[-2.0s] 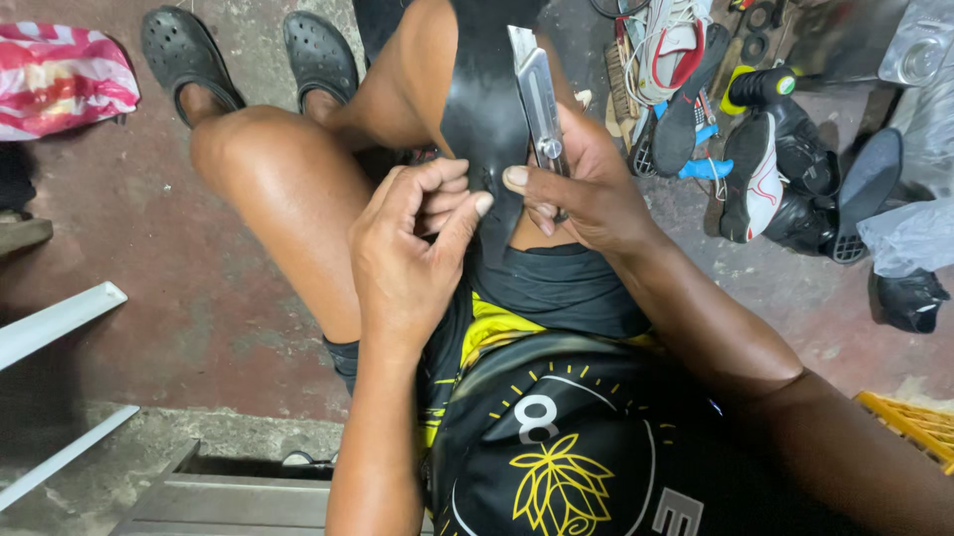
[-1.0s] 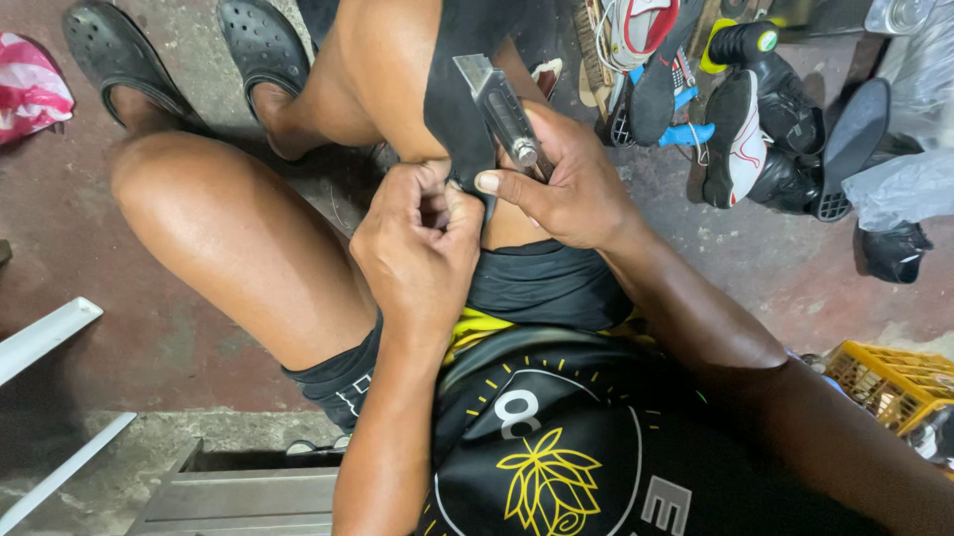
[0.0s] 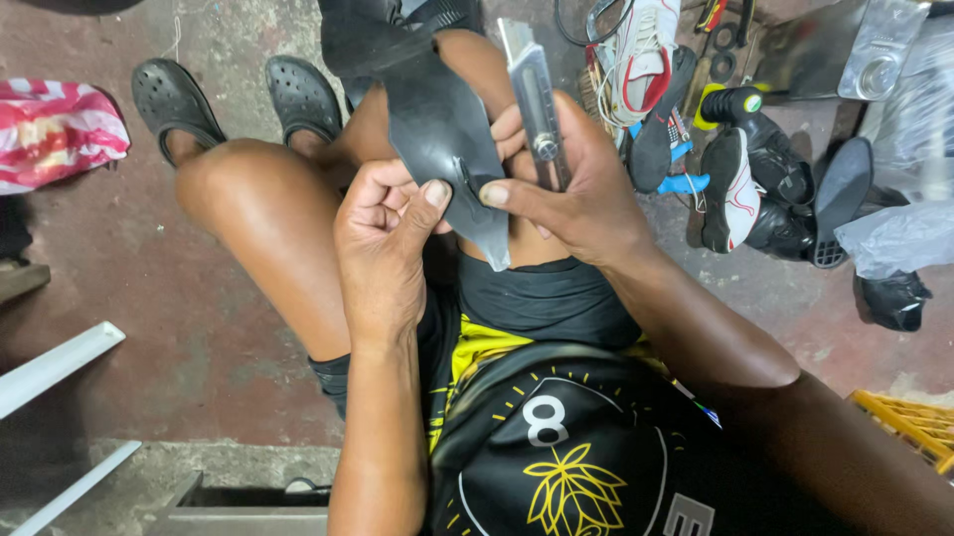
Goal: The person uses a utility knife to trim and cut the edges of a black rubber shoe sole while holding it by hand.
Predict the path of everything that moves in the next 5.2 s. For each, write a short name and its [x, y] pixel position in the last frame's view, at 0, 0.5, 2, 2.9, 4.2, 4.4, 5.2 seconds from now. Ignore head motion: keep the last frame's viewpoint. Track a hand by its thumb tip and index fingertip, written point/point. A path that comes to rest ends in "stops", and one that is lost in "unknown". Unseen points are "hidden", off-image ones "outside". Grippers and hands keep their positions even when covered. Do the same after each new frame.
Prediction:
black rubber shoe sole: [429, 101] [411, 114] [406, 134] [370, 162] [330, 279] [326, 270] [319, 258]
silver utility knife: [537, 107] [491, 124] [468, 135] [440, 157] [379, 253] [380, 272] [380, 267]
left hand: [441, 188]/[430, 177] [430, 211]/[426, 205] [424, 223]/[438, 181] [392, 231]/[392, 217] [354, 282]/[354, 292] [365, 273]/[363, 288] [362, 270]/[358, 286]
right hand: [488, 193]/[504, 138] [469, 211]/[477, 157] [469, 215]/[433, 164] [443, 239]/[404, 151] [391, 266]/[399, 254] [393, 284]/[402, 270] [399, 282]/[408, 266]

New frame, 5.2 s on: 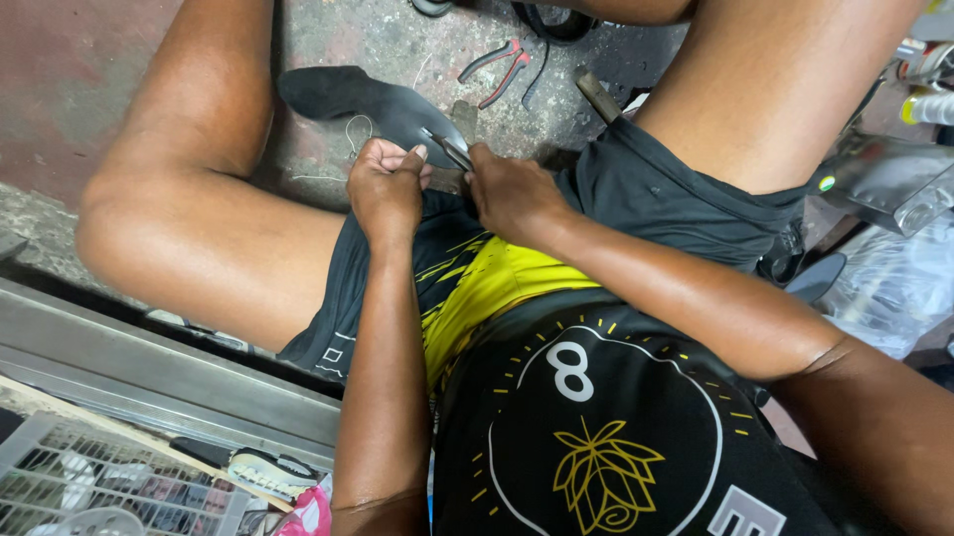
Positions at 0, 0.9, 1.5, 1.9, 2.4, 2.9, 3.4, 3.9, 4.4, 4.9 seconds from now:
black rubber shoe sole: [388, 107] [384, 98] [381, 105] [372, 104] [377, 98] [381, 95] [369, 95] stops
left hand: [422, 149]/[411, 162] [435, 121]/[415, 152] [412, 119]/[400, 155] [415, 126]/[395, 161] [416, 113]/[396, 155] [413, 113]/[387, 154] [411, 109]/[391, 151] [407, 107]/[390, 151] [410, 104]/[394, 146] [415, 105]/[397, 147]
right hand: [469, 180]/[482, 170] [485, 186]/[490, 163] [478, 186]/[484, 186] [470, 189]/[477, 171] [481, 184]/[481, 151] [485, 183]/[489, 167] [461, 164]/[472, 156] [455, 164]/[467, 158] [454, 163]/[465, 154] [470, 170]/[477, 146]

